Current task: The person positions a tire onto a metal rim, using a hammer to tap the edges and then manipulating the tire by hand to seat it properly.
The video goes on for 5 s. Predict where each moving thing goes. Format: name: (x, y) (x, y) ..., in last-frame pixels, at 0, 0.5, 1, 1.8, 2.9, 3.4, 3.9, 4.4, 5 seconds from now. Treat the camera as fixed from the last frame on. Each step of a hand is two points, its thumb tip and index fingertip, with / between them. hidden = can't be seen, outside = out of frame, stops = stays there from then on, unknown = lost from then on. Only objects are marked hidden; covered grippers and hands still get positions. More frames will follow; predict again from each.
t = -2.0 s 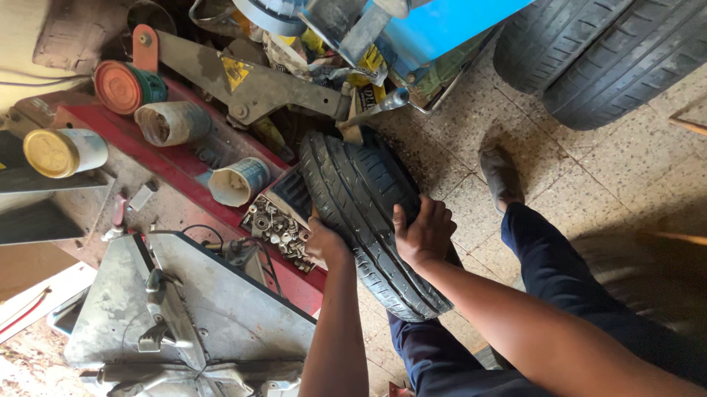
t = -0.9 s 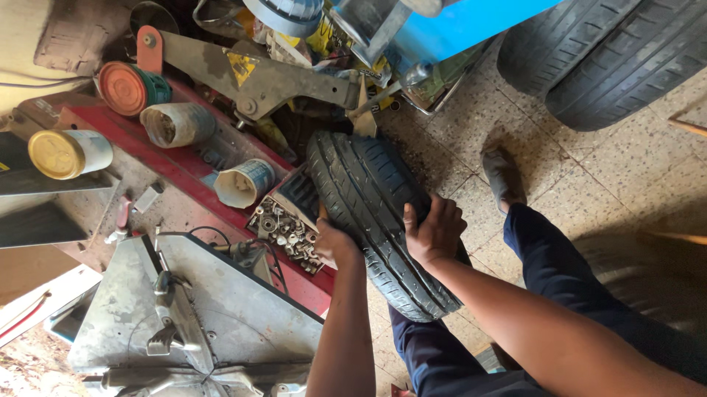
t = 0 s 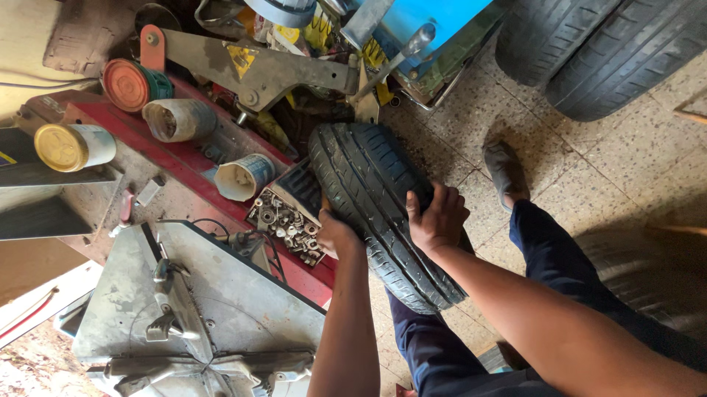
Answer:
black tire on steel rim: (383, 217) (385, 214) (393, 213) (391, 206) (388, 211) (386, 205) (383, 206) (378, 209) (382, 201)
sledgehammer with wooden handle: (326, 203) (322, 227) (301, 259) (275, 353) (280, 376) (292, 351) (280, 347) stops
left hand: (321, 210)/(337, 224) (318, 244)/(339, 245) (316, 276)/(338, 289) outside outside (340, 384)/(361, 369) (426, 323)/(399, 322) (384, 285)/(381, 276) (378, 270)/(380, 270)
right hand: (408, 195)/(433, 185) (410, 189)/(434, 178) (413, 187)/(438, 175) (412, 186)/(437, 173) (410, 186)/(434, 172) (409, 184)/(432, 173) (407, 188)/(432, 176) (433, 241)/(427, 203) (448, 194)/(429, 211)

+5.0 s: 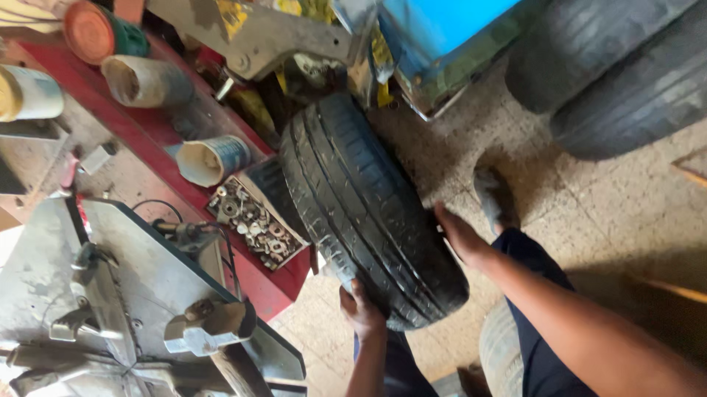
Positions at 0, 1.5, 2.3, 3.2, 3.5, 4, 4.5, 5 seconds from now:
black tire on steel rim: (370, 213) (377, 214) (387, 212) (362, 204) (374, 206) (371, 195) (375, 190) (376, 193)
sledgehammer with wooden handle: (232, 366) (232, 366) (232, 366) (257, 349) (251, 368) (284, 252) (301, 194) (293, 197)
left hand: (357, 286)/(359, 284) (367, 280)/(387, 266) (326, 231)/(309, 247) (303, 378)/(283, 376) outside/(303, 393) (336, 261)/(347, 262) (333, 186)/(343, 193) (326, 190)/(335, 191)
right hand: (439, 214)/(418, 229) (448, 237)/(437, 242) (399, 213)/(425, 194) (392, 183)/(416, 174) (402, 173)/(424, 165) (403, 167)/(426, 161) stops

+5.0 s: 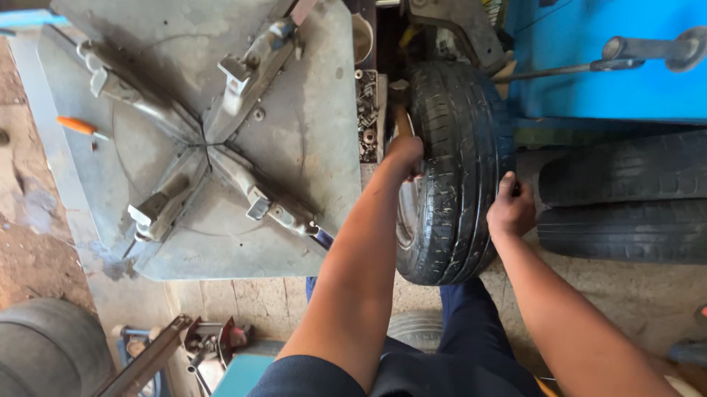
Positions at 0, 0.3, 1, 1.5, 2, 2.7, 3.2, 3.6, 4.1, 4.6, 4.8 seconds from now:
sledgehammer with wooden handle: (402, 121) (400, 106) (396, 101) (406, 109) (403, 112) (398, 118) (401, 108) stops
left hand: (419, 139)/(420, 146) (404, 134)/(407, 133) (405, 130)/(409, 136) (404, 122)/(388, 137) (393, 127)/(390, 146) (397, 133)/(393, 151) (413, 121)/(401, 129) (410, 130)/(401, 140) (412, 122)/(400, 132) (404, 121)/(390, 136) (401, 123)/(388, 145)

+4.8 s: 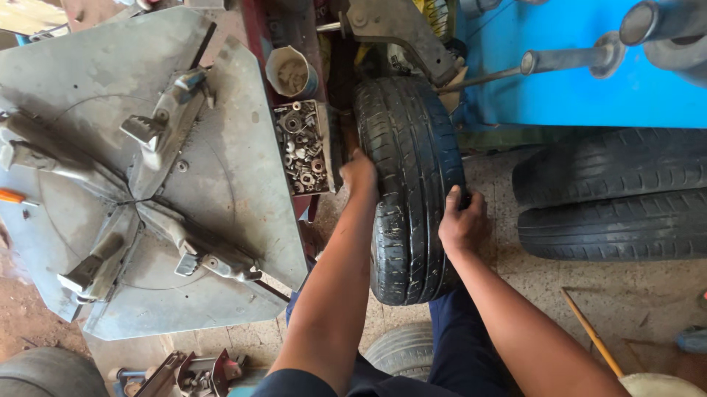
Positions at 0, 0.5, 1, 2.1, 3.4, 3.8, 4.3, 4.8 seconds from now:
black tire on steel rim: (411, 190) (410, 186) (418, 184) (437, 210) (434, 207) (440, 204) (411, 199) (409, 199)
grey metal bead breaker arm with blade and lever: (389, 22) (389, 22) (389, 22) hidden hidden hidden (381, 10) (388, 5)
left hand: (359, 146)/(352, 167) (355, 143)/(352, 163) (341, 142)/(340, 156) (390, 127)/(368, 146) (398, 124)/(371, 146) (398, 123)/(369, 145) (400, 125)/(372, 144) (400, 121)/(373, 132)
right hand: (455, 190)/(465, 195) (452, 188)/(463, 195) (453, 188)/(468, 193) (467, 196)/(486, 201) (470, 192)/(487, 196) (473, 194)/(488, 197) (522, 65)/(515, 52) (546, 64)/(526, 47)

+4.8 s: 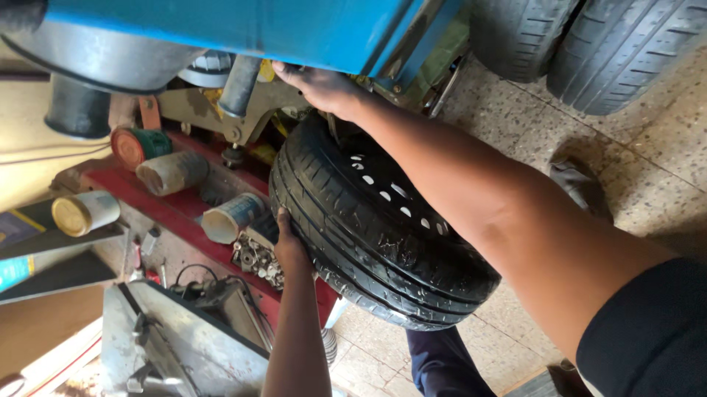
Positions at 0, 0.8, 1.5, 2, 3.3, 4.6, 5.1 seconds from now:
black tire on steel rim: (376, 223) (376, 221) (364, 223) (363, 224) (350, 227) (354, 236) (355, 237)
left hand: (281, 209)/(298, 215) (281, 208)/(302, 216) (281, 214)/(302, 224) (280, 212)/(297, 236) (287, 234)/(279, 236) stops
right hand: (279, 65)/(279, 52) (302, 87)/(312, 58) (371, 264)/(394, 214) (365, 272)/(390, 220) (356, 268)/(382, 224) (356, 274)/(386, 231) (355, 274)/(385, 232)

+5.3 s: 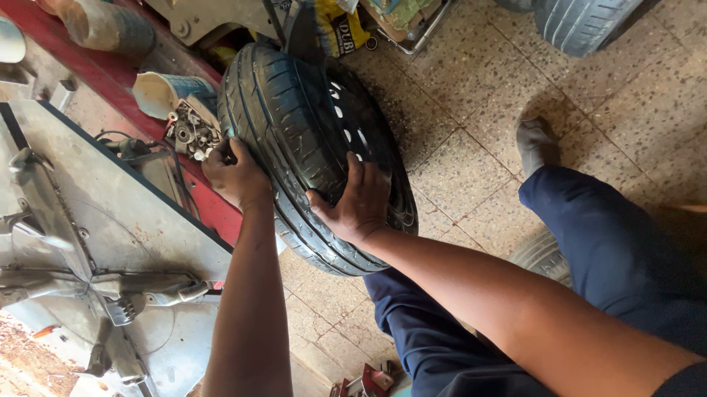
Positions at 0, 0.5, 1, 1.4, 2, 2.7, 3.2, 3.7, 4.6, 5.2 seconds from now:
black tire on steel rim: (317, 160) (319, 160) (321, 158) (321, 156) (315, 141) (302, 136) (293, 137) (291, 133) (296, 137) (298, 140)
sledgehammer with wooden handle: (225, 152) (227, 154) (227, 153) (226, 152) (231, 157) (243, 165) stops
left hand: (234, 140)/(228, 143) (235, 139)/(228, 144) (235, 138)/(229, 143) (233, 137)/(227, 143) (237, 144)/(228, 146) (245, 155)/(235, 156) stops

